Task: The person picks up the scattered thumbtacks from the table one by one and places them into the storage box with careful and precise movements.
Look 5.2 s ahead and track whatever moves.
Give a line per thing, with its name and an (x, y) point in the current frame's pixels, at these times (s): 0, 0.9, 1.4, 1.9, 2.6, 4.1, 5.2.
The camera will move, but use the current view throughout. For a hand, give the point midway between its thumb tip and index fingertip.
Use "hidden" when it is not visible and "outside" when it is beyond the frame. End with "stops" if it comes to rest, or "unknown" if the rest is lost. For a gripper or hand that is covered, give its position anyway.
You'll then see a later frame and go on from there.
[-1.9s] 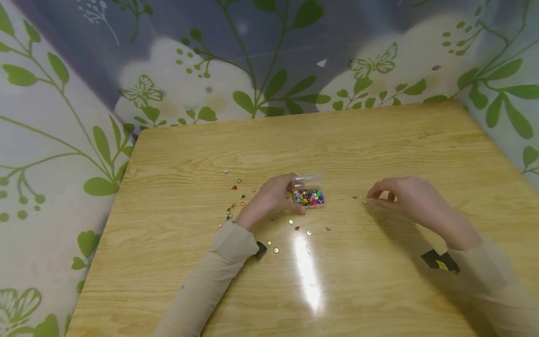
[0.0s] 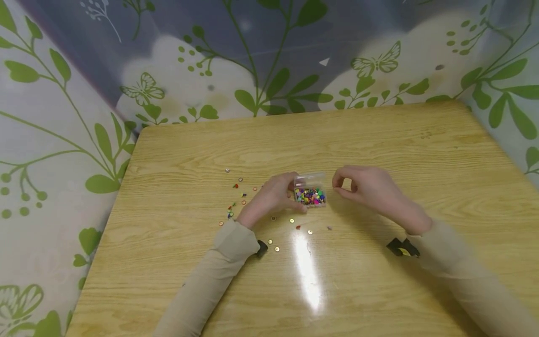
yellowish thumbtack: hidden hidden (365, 199) (355, 196) (324, 189) hidden hidden
small gold thumbtack: (364, 197) (364, 197) hidden hidden hidden (364, 188) (320, 190)
right hand: (333, 187) (358, 184) (363, 198) (356, 195) (324, 189) (361, 188) (322, 190)

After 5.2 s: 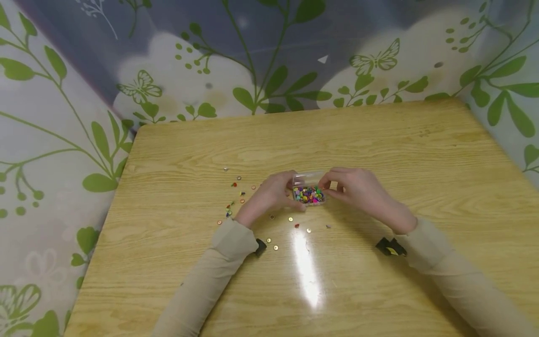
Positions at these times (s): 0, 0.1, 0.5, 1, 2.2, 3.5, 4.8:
silver thumbtack: (354, 195) (354, 195) (354, 195) (353, 193) (326, 190) hidden hidden
silvery purple thumbtack: (328, 226) (328, 226) (328, 226) (328, 226) (328, 226) (325, 226) (316, 180)
right hand: (320, 188) (319, 188) (341, 179) (350, 193) (327, 189) (323, 224) (316, 179)

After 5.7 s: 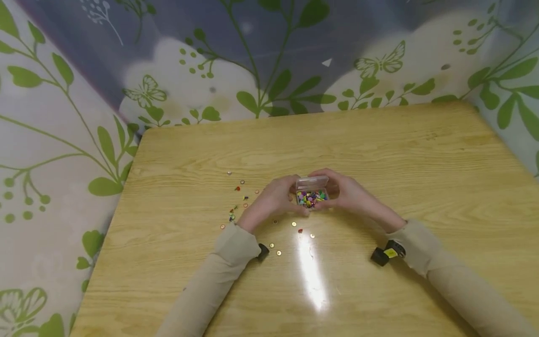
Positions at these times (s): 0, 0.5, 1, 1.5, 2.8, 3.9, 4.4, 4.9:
silver thumbtack: (229, 172) (229, 172) (229, 172) (230, 172) (299, 192) hidden hidden hidden
left hand: (306, 199) (305, 200) (269, 171) (232, 170) (297, 192) (235, 187) (236, 205) (238, 198)

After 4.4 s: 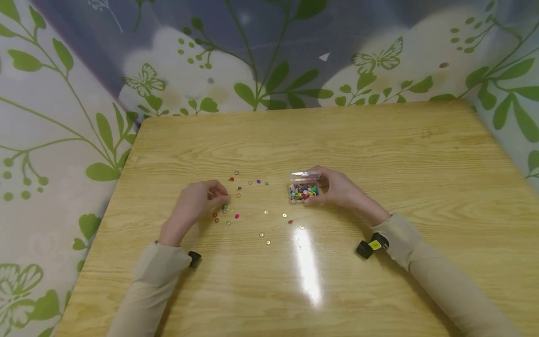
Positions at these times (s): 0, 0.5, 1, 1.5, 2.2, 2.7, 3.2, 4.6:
gold thumbtack: (227, 197) (229, 187) (263, 181) (301, 189) hidden hidden hidden hidden
dark-rimmed silver thumbtack: (237, 172) (237, 172) (237, 172) (237, 172) (237, 173) (237, 173) (234, 166) (298, 182)
left hand: (230, 196) (233, 189) (263, 183) (299, 192) (269, 172) (239, 173) (236, 166) (296, 184)

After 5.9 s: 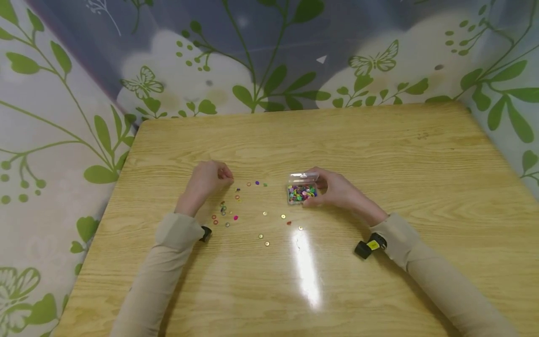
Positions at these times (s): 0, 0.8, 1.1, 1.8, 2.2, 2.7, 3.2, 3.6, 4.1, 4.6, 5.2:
red thumbtack: (231, 180) (276, 187) (298, 186) hidden hidden hidden hidden hidden hidden hidden hidden
red-rimmed thumbtack: (214, 216) (214, 216) (214, 216) (214, 216) (214, 216) (217, 215) (225, 211) (226, 206) (257, 193) (293, 182) hidden
red-rimmed thumbtack: (216, 222) (216, 222) (216, 222) (216, 222) (216, 222) (217, 218) (224, 212) (226, 208) (256, 195) (292, 184) hidden
left hand: (234, 180) (276, 187) (297, 188) (252, 173) (222, 200) (222, 213) (227, 211) (230, 205) (257, 194) (294, 185) (234, 182)

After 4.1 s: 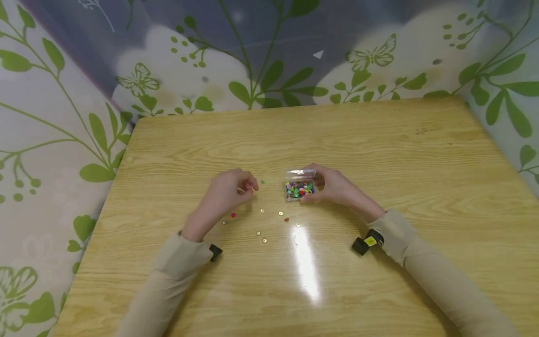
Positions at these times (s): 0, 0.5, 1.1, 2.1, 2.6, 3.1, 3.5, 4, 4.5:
red-rimmed thumbtack: (253, 190) (289, 179) hidden hidden hidden hidden hidden hidden hidden
red-rimmed thumbtack: (253, 192) (289, 181) hidden hidden hidden hidden hidden hidden hidden
green and gold thumbtack: (220, 200) (220, 200) (220, 200) (246, 185) (285, 182) hidden hidden hidden hidden
gold thumbtack: hidden (219, 204) (219, 204) (219, 204) (219, 204) (219, 204) (219, 204) (219, 201) (252, 187)
left hand: (254, 191) (291, 182) (231, 180) (248, 183) (283, 183) (281, 180) (229, 190) (220, 198) (252, 186)

